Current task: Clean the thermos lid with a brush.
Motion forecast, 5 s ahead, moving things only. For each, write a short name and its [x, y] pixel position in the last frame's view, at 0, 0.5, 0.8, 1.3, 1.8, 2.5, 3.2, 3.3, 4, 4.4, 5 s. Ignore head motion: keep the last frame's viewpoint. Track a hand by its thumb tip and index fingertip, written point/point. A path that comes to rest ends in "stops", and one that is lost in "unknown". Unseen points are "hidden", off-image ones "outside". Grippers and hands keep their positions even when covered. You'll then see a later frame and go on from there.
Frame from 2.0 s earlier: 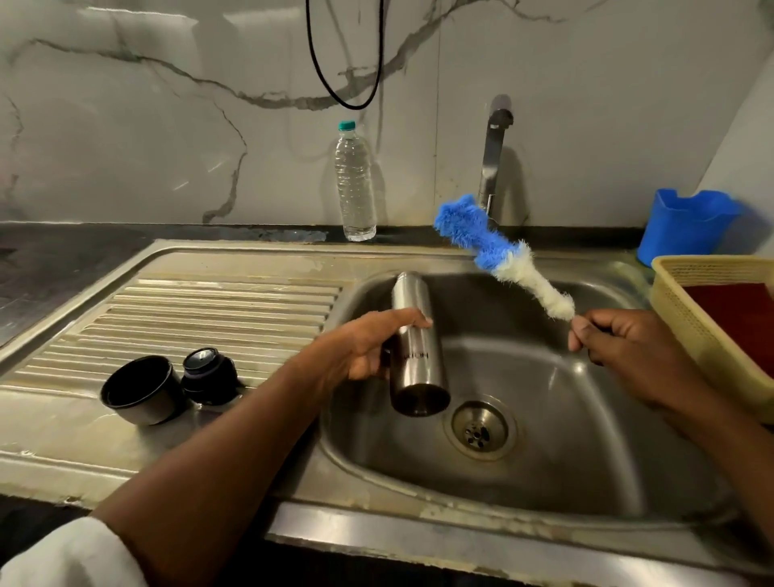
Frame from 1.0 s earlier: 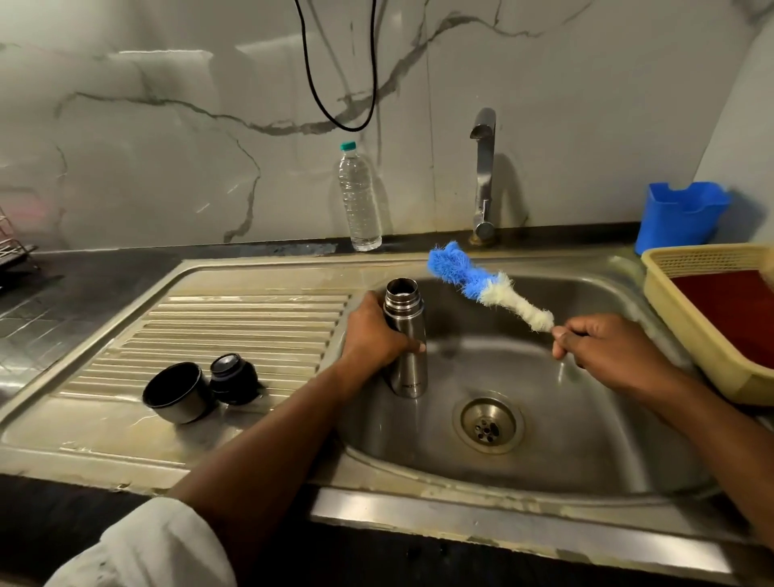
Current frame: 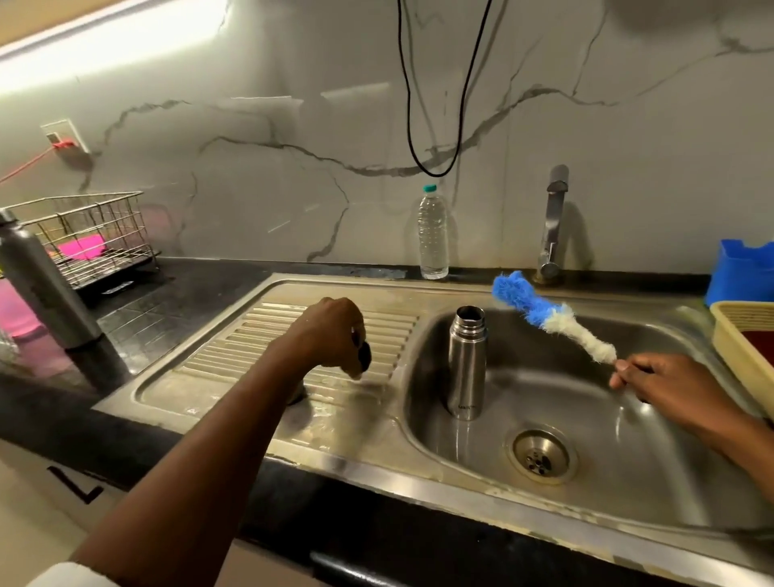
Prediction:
blue and white bottle brush: [561, 322] [538, 301] [540, 302] [529, 307] [538, 302] [534, 298] [540, 296] [522, 307] [535, 295] [530, 299] [520, 307]
black thermos stopper: [362, 353] [480, 287] [480, 288] [473, 295] [467, 278] [473, 279] [472, 279] [464, 290] [466, 270] [470, 277] [461, 287]
left hand: [359, 376]/[358, 344] [473, 272]/[479, 263] [472, 277]/[485, 267] [469, 275]/[480, 268] [472, 269]/[474, 268] [468, 273]/[476, 267] [464, 282]/[475, 267] [462, 281]/[475, 261] [459, 267]/[470, 258] [463, 274]/[472, 263] [457, 276]/[466, 259]
right hand: [617, 364]/[610, 386] [590, 351]/[579, 368] [587, 356]/[582, 376] [582, 358]/[583, 380] [584, 356]/[590, 383] [583, 354]/[592, 383] [583, 353]/[588, 381] [575, 357]/[581, 383] [580, 353]/[586, 382] [577, 354]/[584, 382] [568, 357]/[576, 385]

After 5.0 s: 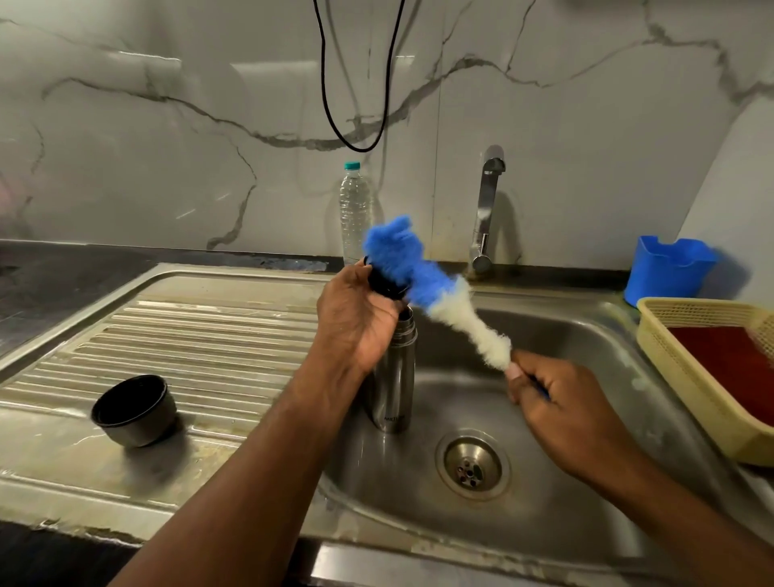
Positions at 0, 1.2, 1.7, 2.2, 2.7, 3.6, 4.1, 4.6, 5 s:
blue and white bottle brush: [453, 306] [458, 300] [446, 308] [453, 305] [471, 292] [467, 302] [475, 294] [461, 302] [468, 296]
black thermos stopper: [386, 282] [383, 271] [379, 285] [374, 276] [387, 261] [394, 282] [400, 275] [387, 284] [398, 280]
left hand: [381, 268]/[392, 248] [377, 259]/[384, 244] [382, 261]/[393, 245] [365, 260]/[390, 248] [362, 260]/[401, 246] [417, 302]/[395, 261] [419, 301]/[394, 259] [423, 300]/[399, 264] [424, 302]/[400, 263]
right hand: [507, 364]/[516, 399] [510, 363]/[519, 401] [502, 369]/[513, 407] [510, 363]/[522, 399] [510, 360]/[520, 397] [525, 358]/[531, 390] stops

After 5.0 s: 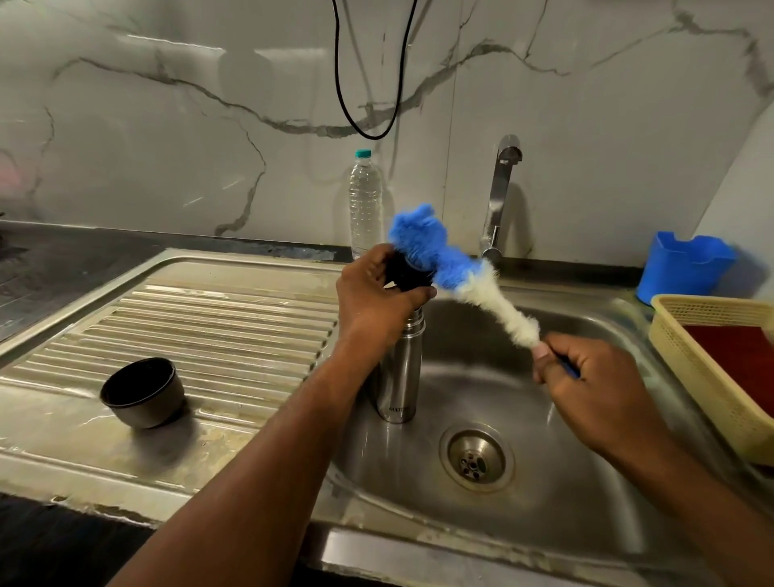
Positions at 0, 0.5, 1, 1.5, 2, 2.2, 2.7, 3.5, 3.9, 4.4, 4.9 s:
blue and white bottle brush: [479, 287] [472, 296] [484, 283] [476, 287] [471, 291] [467, 294] [476, 287] [501, 269] [481, 280] [482, 280] [471, 284]
black thermos stopper: [408, 270] [397, 268] [411, 263] [402, 263] [398, 268] [390, 268] [402, 262] [420, 241] [412, 251] [413, 259] [382, 255]
left hand: [434, 293]/[411, 252] [437, 290]/[409, 261] [433, 286]/[405, 245] [429, 280]/[398, 239] [430, 286]/[399, 248] [436, 281]/[409, 250] [430, 274]/[411, 245] [404, 245]/[409, 242] [408, 240]/[418, 244] [405, 240]/[413, 251] [372, 245]/[408, 257]

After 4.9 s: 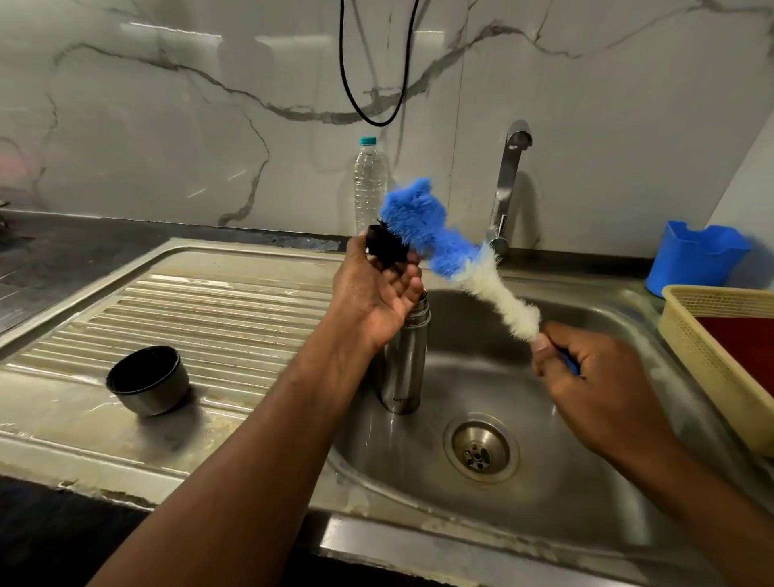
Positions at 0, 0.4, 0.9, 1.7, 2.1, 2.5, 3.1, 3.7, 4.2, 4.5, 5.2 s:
blue and white bottle brush: [478, 274] [554, 244] [553, 252] [536, 263] [514, 269] [518, 278] [529, 248] [521, 259] [531, 257] [517, 259] [521, 258]
black thermos stopper: [387, 243] [443, 255] [451, 412] [422, 435] [415, 431] stops
steel cup lid with black lining: [148, 380] [148, 380] [148, 380] [148, 380] [148, 380] [220, 337] [344, 265] [452, 231] [458, 233] [440, 225] [449, 229]
left hand: [377, 234]/[414, 246] [436, 240]/[443, 252] [438, 431]/[451, 400] [416, 449]/[427, 405] [423, 361]/[425, 319] [237, 380]/[215, 305] [381, 297]/[331, 253] [459, 235]/[445, 225] [457, 237]/[452, 230] [432, 222]/[438, 222] [440, 233]/[440, 229]
right hand: [540, 336]/[542, 367] [591, 312]/[582, 344] [589, 316]/[576, 348] [577, 322]/[567, 355] [560, 329]/[555, 363] [564, 337]/[553, 363] [588, 318]/[573, 335] [571, 330]/[561, 342] [572, 329]/[566, 350] [564, 329]/[561, 354] [561, 330]/[558, 356]

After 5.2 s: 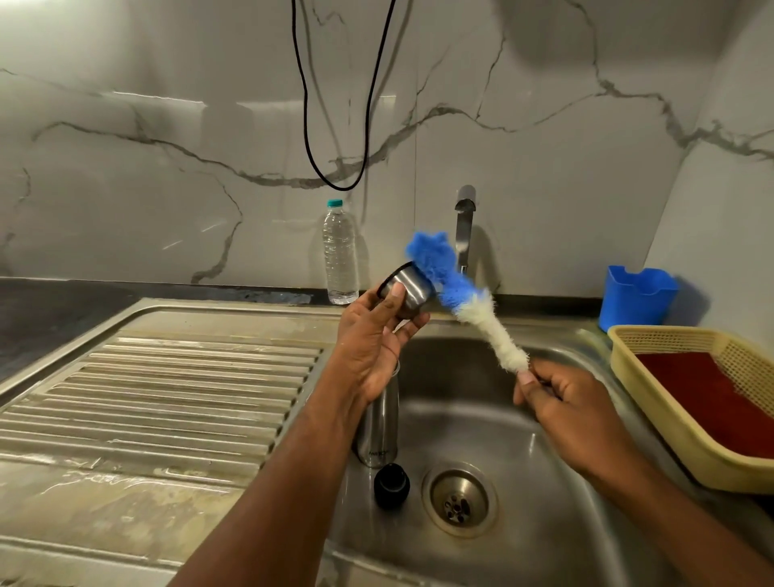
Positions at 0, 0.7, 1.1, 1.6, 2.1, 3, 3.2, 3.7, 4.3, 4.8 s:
blue and white bottle brush: [475, 310] [470, 310] [455, 320] [455, 320] [464, 317] [451, 320] [467, 318] [467, 319] [439, 330] [457, 320]
steel cup lid with black lining: [408, 287] [403, 293] [395, 301] [388, 296] [391, 289] [394, 301] [398, 292] [404, 299] [383, 312] [396, 303]
left hand: [400, 291]/[402, 284] [397, 290]/[408, 282] [387, 289]/[406, 277] [391, 285]/[400, 278] [390, 277]/[401, 275] [383, 280]/[406, 277] [377, 279]/[401, 281] [378, 292]/[404, 285] [384, 286]/[399, 280] [378, 294]/[398, 282]
right hand: [517, 377]/[516, 402] [513, 378]/[513, 405] [507, 384]/[507, 413] [502, 385]/[500, 416] [506, 381]/[505, 414] [500, 387]/[500, 417] [505, 383]/[505, 415] [503, 384]/[504, 414] [493, 392]/[494, 423] [499, 384]/[499, 414]

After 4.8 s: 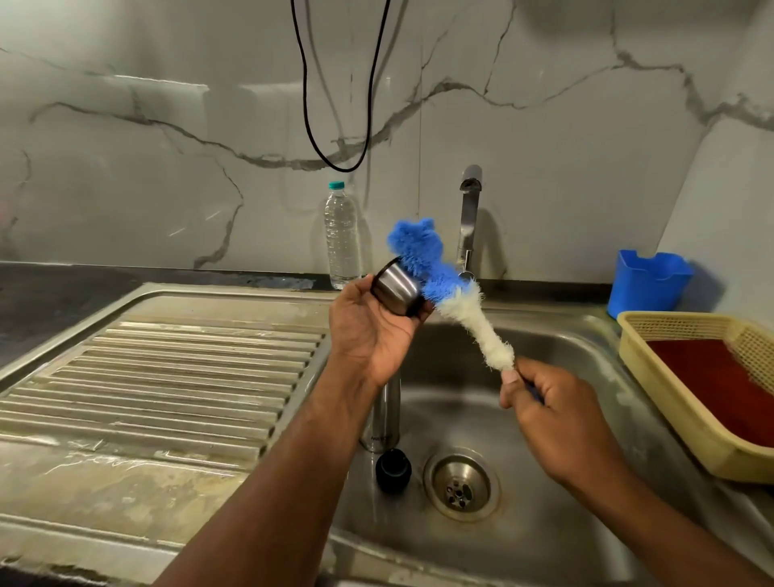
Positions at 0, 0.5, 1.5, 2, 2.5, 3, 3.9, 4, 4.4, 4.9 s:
blue and white bottle brush: [461, 304] [451, 310] [454, 308] [453, 306] [475, 297] [458, 317] [452, 329] [450, 329] [455, 318] [452, 309]
steel cup lid with black lining: [398, 287] [393, 294] [390, 287] [390, 286] [396, 269] [362, 282] [409, 280] [403, 282] [401, 290] [384, 280]
left hand: [379, 278]/[401, 266] [394, 271]/[406, 265] [383, 270]/[404, 266] [382, 274]/[408, 268] [388, 262]/[393, 271] [383, 313]/[368, 258] [419, 315]/[409, 252] [416, 317]/[406, 256] [392, 321]/[405, 256] [405, 302]/[387, 264]
right hand: [503, 370]/[502, 401] [503, 374]/[504, 408] [502, 373]/[492, 377] [503, 371]/[500, 389] [519, 362]/[517, 387] [532, 361]/[530, 356] [512, 377]/[498, 402] [510, 385]/[499, 404] [530, 363]/[521, 387] [541, 379]/[534, 366]

